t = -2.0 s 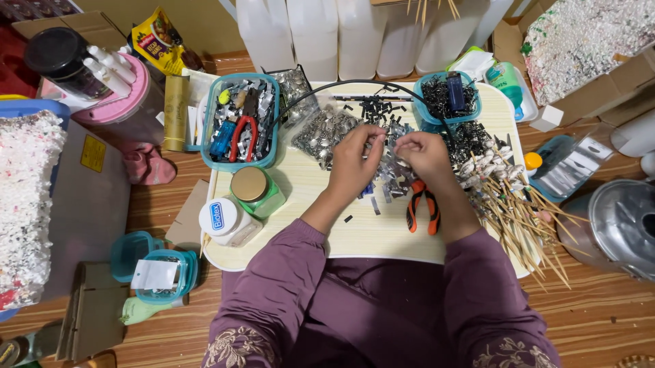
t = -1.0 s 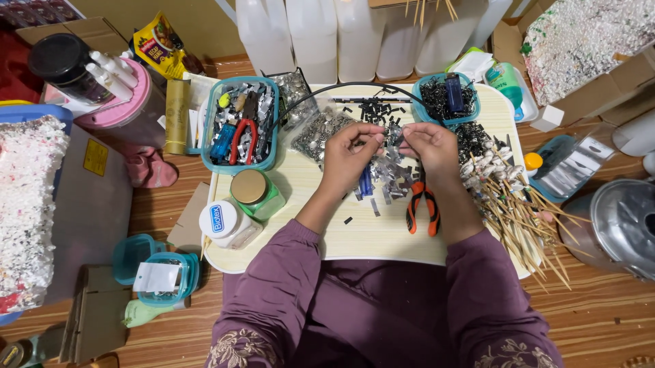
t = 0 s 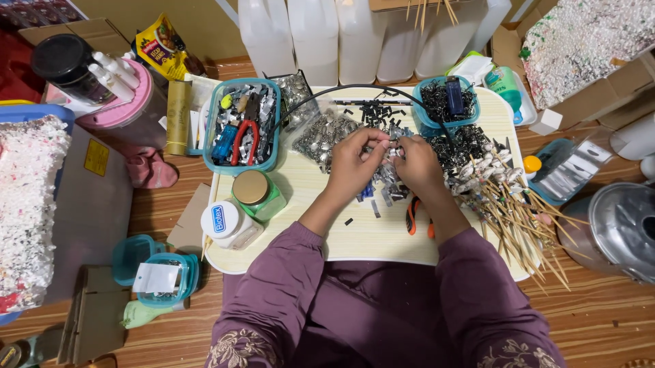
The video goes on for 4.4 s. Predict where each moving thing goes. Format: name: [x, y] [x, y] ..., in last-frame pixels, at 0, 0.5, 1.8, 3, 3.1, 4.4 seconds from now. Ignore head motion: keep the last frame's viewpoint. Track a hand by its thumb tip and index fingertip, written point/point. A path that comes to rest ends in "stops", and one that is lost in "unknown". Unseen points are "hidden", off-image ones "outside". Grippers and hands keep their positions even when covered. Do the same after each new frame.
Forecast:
right hand: [394, 159]/[398, 154] [395, 148]/[396, 138] [404, 146]/[398, 142] [396, 149]/[398, 134] [398, 150]/[398, 135] [405, 163]/[400, 160]

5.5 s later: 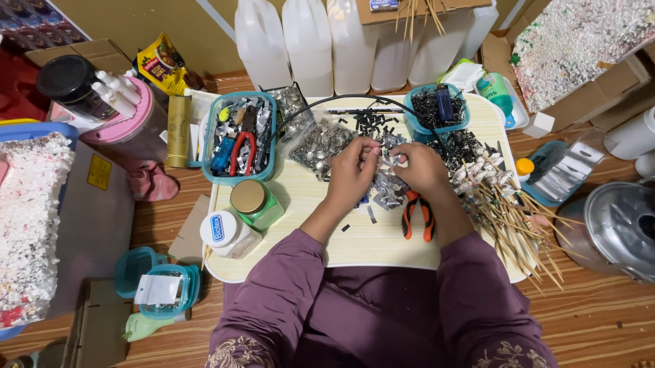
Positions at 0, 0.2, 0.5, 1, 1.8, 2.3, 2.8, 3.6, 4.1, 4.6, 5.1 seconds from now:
right hand: [397, 168]/[392, 158] [401, 165]/[393, 162] [401, 163]/[395, 160] [391, 168]/[395, 154] [391, 158]/[395, 160] [394, 143]/[393, 142] [380, 157]/[382, 148] [380, 158]/[383, 151] [390, 151]/[383, 156] [385, 165]/[377, 161] [380, 159]/[375, 158]

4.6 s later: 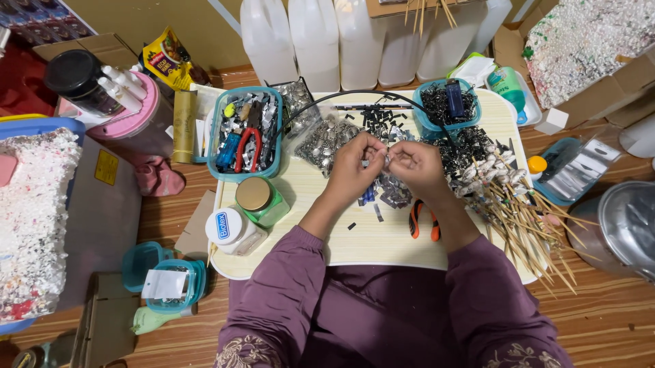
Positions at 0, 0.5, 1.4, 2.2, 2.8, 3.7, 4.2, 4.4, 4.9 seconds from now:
small white glue bottle: hidden hidden hidden hidden hidden [345, 135] [349, 137] [357, 140] [359, 149]
left hand: [385, 153]/[384, 148] [382, 152]/[382, 148] [384, 157]/[383, 151] [378, 148]/[379, 142] [333, 135]/[343, 127] [355, 139]/[352, 138] [361, 144]/[354, 128] [366, 149]/[361, 135] [367, 155]/[360, 146]
right hand: [391, 162]/[384, 157] [386, 156]/[381, 155] [393, 161]/[385, 161] [397, 156]/[391, 161] [397, 144]/[393, 147] [391, 146]/[386, 148] stops

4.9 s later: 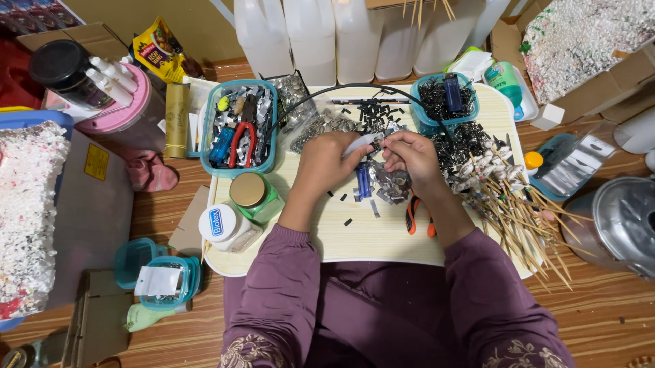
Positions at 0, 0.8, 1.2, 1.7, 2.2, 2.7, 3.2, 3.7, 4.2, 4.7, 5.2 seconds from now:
small white glue bottle: [358, 144] [358, 146] [358, 146] [358, 145] [345, 134] [347, 147] [347, 147] [346, 149] hidden hidden hidden
small silver metal clip: [379, 144] [377, 145] [377, 145] [377, 144] [379, 143] [380, 145] [381, 145] [385, 145] [380, 155] [372, 153] [366, 150]
left hand: [367, 151]/[359, 141] [367, 152]/[359, 143] [367, 153]/[359, 142] [365, 151]/[360, 141] [352, 142]/[345, 133] [348, 157]/[347, 147] [348, 155]/[344, 146] [330, 141]/[338, 122] [373, 159]/[372, 152] [364, 140]/[364, 143] [360, 135]/[357, 140]
right hand: [389, 142]/[384, 141] [386, 144]/[382, 141] [386, 144]/[382, 141] [386, 143]/[383, 141] [388, 143]/[384, 139] [388, 144]/[384, 141] [388, 144]/[384, 141] [392, 145]/[387, 150] [388, 153]/[383, 159] [381, 148]/[377, 154] [374, 140]/[370, 143]

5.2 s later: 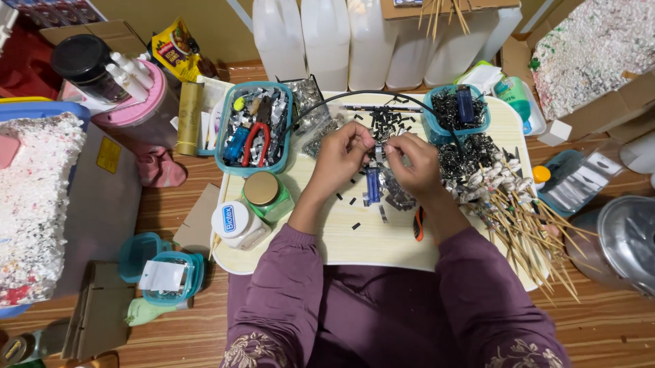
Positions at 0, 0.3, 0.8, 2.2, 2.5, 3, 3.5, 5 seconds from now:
left hand: [374, 138]/[371, 142] [372, 135]/[367, 141] [379, 140]/[373, 144] [371, 134]/[367, 142] [376, 140]/[371, 145] [379, 144]/[374, 147] [381, 149]/[379, 149] [379, 141]/[374, 146]
right hand: [386, 144]/[383, 146] [383, 146]/[384, 141] [387, 147]/[383, 148] [390, 164]/[378, 153] [387, 149]/[385, 148] [384, 147]/[383, 146] [393, 149]/[389, 145] [386, 144]/[383, 137]

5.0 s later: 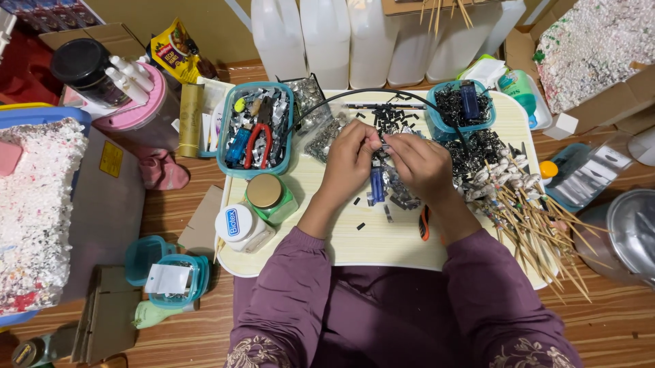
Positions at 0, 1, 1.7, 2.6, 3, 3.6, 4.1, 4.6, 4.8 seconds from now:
small silver metal clip: [383, 144] [392, 152] [396, 152] [389, 146] [379, 146] [386, 144] [386, 145] [382, 139] [382, 140]
small black sleeve piece: hidden hidden hidden hidden hidden hidden [399, 148] [390, 139] [386, 140]
left hand: [382, 140]/[377, 146] [391, 153]/[387, 155] [396, 151]/[389, 151] [384, 141]/[384, 144] [370, 135]/[373, 137] [386, 140]/[384, 142] [385, 140]/[383, 142] [379, 136]/[380, 139] [379, 136]/[379, 138]
right hand: [389, 144]/[386, 137] [397, 150]/[399, 165] [417, 131]/[422, 127] [404, 154]/[399, 146] [410, 148]/[407, 139] [406, 152]/[405, 148] [407, 151]/[406, 149] [397, 143]/[391, 134] [392, 145]/[388, 136]

